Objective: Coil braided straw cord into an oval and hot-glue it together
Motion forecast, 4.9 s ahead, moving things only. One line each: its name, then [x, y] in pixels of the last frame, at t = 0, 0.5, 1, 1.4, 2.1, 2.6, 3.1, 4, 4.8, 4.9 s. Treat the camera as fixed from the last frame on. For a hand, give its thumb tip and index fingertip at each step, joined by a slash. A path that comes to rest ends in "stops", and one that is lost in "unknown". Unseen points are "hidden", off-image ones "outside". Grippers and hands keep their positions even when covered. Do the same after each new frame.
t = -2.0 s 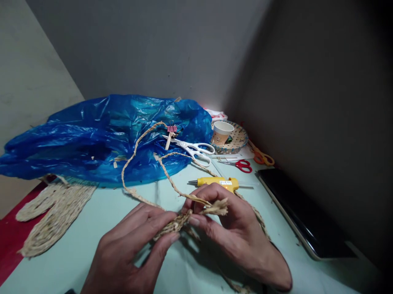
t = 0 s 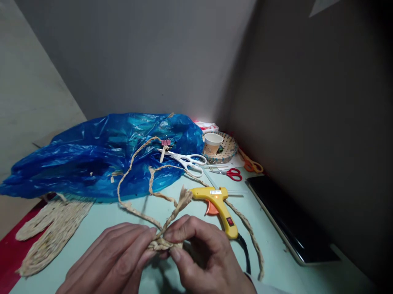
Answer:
braided straw cord coil: [160, 243] [147, 230] [135, 218] [127, 228] [145, 230] [151, 235] [156, 239] [157, 239] [157, 233] [157, 231]
yellow hot glue gun: [213, 197] [213, 197] [212, 199] [227, 180] [227, 194] [227, 205] [226, 209] [227, 208] [229, 206] [230, 206]
right hand: [173, 252]/[170, 248] [196, 210]/[195, 212] [221, 216]/[225, 218] [235, 197]/[225, 200] unknown

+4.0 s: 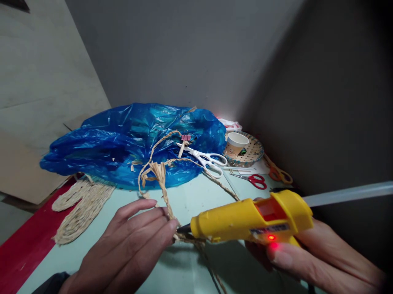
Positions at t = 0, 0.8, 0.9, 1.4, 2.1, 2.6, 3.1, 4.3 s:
braided straw cord coil: [177, 237] [177, 230] [177, 228] [176, 226] [173, 223] [171, 223] hidden [181, 236]
yellow hot glue gun: [258, 220] [262, 219] [264, 218] [265, 217] [272, 220] [277, 217] [276, 218] [221, 207]
right hand: [264, 260]/[255, 250] [272, 261]/[257, 244] [273, 259]/[257, 239] [275, 255]/[258, 244] [280, 255]/[256, 231] [286, 254]/[264, 236] [288, 256]/[260, 232] [218, 202]/[212, 205]

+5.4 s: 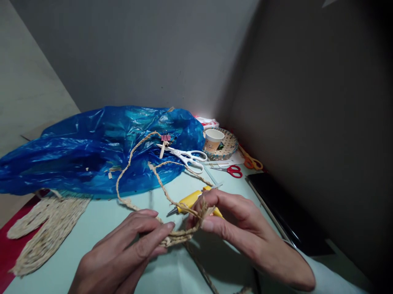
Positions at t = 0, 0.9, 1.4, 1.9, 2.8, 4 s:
braided straw cord coil: [174, 238] [172, 238] [177, 242] [177, 246] [172, 241] [176, 270]
left hand: [173, 240]/[181, 215] [159, 242]/[176, 232] [168, 249]/[181, 241] [172, 257]/[185, 243] [159, 250]/[176, 237] [176, 225]/[167, 245]
right hand: [196, 218]/[193, 229] [194, 240]/[193, 214] [189, 243]/[196, 237] [193, 241]/[197, 238] [180, 240]/[190, 230] [193, 242]/[192, 213]

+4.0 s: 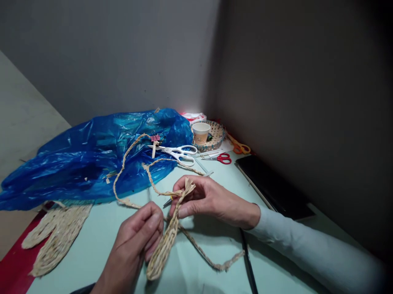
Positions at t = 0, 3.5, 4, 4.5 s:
braided straw cord coil: [166, 243] [172, 223] [167, 237] [176, 242]
right hand: [174, 217]/[177, 197] [181, 202]/[189, 199] [180, 254]/[190, 228] [178, 232]/[183, 217]

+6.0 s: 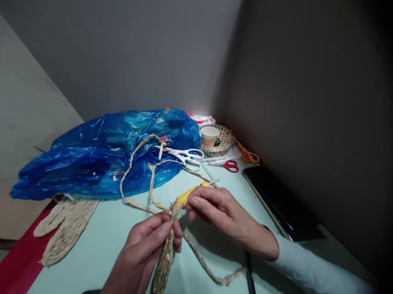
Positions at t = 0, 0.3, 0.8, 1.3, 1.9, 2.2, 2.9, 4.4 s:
braided straw cord coil: [165, 260] [167, 262] [176, 261] [178, 265] [173, 259] [176, 254] [184, 242] [168, 244]
left hand: [175, 217]/[178, 230] [181, 222]/[183, 236] [185, 221]/[189, 237] [190, 231]/[190, 239] [178, 220]/[178, 217] [180, 218]/[176, 215] [177, 217]/[169, 215] [157, 213]/[151, 204]
right hand: [190, 199]/[191, 217] [183, 210]/[189, 218] [180, 215]/[189, 220] [180, 225]/[191, 220] [181, 221]/[188, 228] [180, 224]/[193, 238] [177, 220]/[177, 231] [220, 190]/[227, 202]

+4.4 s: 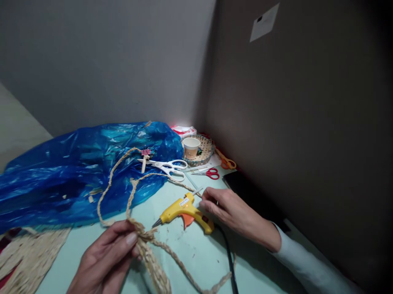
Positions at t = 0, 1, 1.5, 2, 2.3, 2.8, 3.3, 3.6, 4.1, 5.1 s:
braided straw cord coil: [152, 265] [134, 266] [137, 273] [136, 272] [137, 273] [139, 275] [138, 274] [139, 274] [138, 274] [139, 269]
yellow hot glue gun: [183, 207] [196, 191] [195, 198] [195, 205] [195, 205] [195, 205] [196, 205] [195, 206] [195, 209] [194, 214]
left hand: [140, 234]/[133, 225] [130, 223]/[128, 220] [137, 225]/[135, 222] [142, 232]/[142, 223] [142, 234]/[142, 224] [143, 236]/[144, 224] [142, 234]/[142, 223] [141, 232]/[142, 222] [141, 229]/[138, 223] [141, 227]/[136, 223]
right hand: [202, 200]/[209, 211] [195, 204]/[197, 211] unknown

